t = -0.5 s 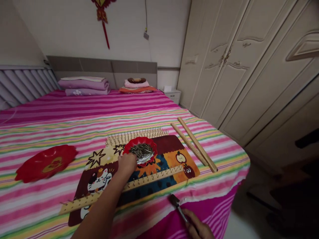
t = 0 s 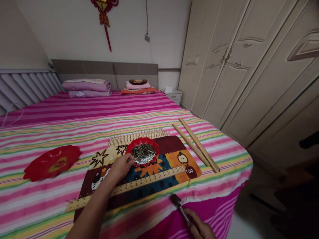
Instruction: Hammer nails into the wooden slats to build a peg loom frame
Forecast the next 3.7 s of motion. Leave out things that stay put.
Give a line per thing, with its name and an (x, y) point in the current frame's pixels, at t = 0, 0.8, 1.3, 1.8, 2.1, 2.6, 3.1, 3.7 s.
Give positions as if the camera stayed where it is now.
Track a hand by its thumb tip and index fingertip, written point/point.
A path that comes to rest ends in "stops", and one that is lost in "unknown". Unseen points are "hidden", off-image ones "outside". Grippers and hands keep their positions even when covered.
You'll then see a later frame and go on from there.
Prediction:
claw hammer: (182, 210) (182, 213) (182, 213) (181, 214) (181, 214) (180, 215) (180, 215) (145, 205)
left hand: (134, 161)/(135, 162) (116, 189)/(116, 186) (115, 190)/(114, 188) (111, 204)/(112, 209) (115, 200)/(115, 198) (118, 190)/(117, 189) (118, 189)/(118, 190) (119, 191)/(121, 191)
right hand: (188, 221)/(182, 209) (188, 224)/(181, 210) (188, 224)/(181, 210) (188, 226)/(181, 211) (188, 227)/(180, 211) (189, 228)/(181, 212) (188, 228)/(181, 212) (149, 214)/(145, 204)

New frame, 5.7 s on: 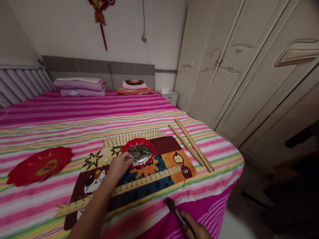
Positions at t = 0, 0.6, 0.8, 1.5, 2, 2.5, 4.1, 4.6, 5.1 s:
claw hammer: (178, 214) (176, 216) (176, 216) (176, 217) (176, 217) (148, 209) hidden hidden (173, 216)
wooden slat with a row of nails: (129, 186) (129, 186) (129, 186) (129, 186) (129, 186) (129, 186) (134, 185) (136, 184) (148, 179)
left hand: (131, 159)/(133, 160) (98, 202)/(98, 203) (96, 203)/(98, 205) (101, 195)/(99, 201) (105, 192)/(102, 191) (108, 194)/(109, 194) (62, 221)/(61, 215) unknown
right hand: (185, 224)/(177, 210) (185, 228)/(177, 213) (184, 229)/(177, 213) (184, 230)/(175, 213) (184, 230)/(176, 214) (152, 219)/(148, 206) unknown

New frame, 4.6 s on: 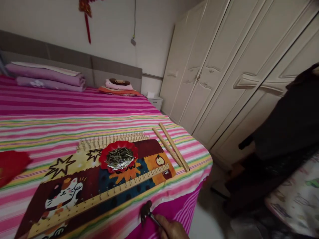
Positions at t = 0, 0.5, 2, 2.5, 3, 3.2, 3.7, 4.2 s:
claw hammer: hidden (152, 220) hidden hidden (155, 215) (155, 216) stops
wooden slat with a row of nails: (114, 193) (128, 185) stops

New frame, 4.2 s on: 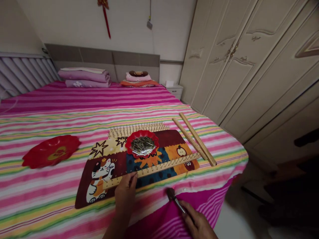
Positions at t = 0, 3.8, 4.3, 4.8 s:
left hand: (136, 175)/(137, 174) (138, 149)/(137, 151) (125, 179)/(124, 178) (130, 176)/(129, 176)

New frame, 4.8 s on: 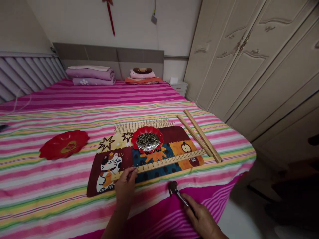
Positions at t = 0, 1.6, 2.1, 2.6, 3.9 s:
claw hammer: (180, 196) (171, 190) hidden hidden (174, 191)
left hand: (137, 169)/(136, 169) (137, 173)/(138, 171) (139, 145)/(141, 146) (140, 143)/(139, 145) (133, 172)/(133, 171)
right hand: (187, 206)/(180, 193) (174, 199)/(169, 188) unknown

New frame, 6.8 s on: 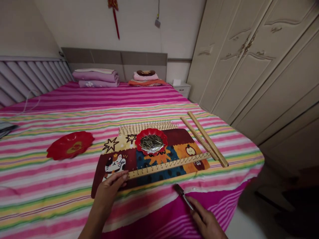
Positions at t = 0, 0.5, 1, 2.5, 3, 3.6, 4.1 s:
claw hammer: (185, 199) (186, 199) (171, 193) hidden hidden (183, 199) (184, 201)
left hand: (127, 175)/(127, 172) (131, 173)/(129, 174) (133, 175)/(133, 175) (141, 149)/(142, 149) (144, 148)/(146, 150) (136, 155)/(139, 154) (123, 183)/(121, 177)
right hand: (192, 209)/(185, 196) (191, 211)/(185, 197) (176, 202)/(170, 188) unknown

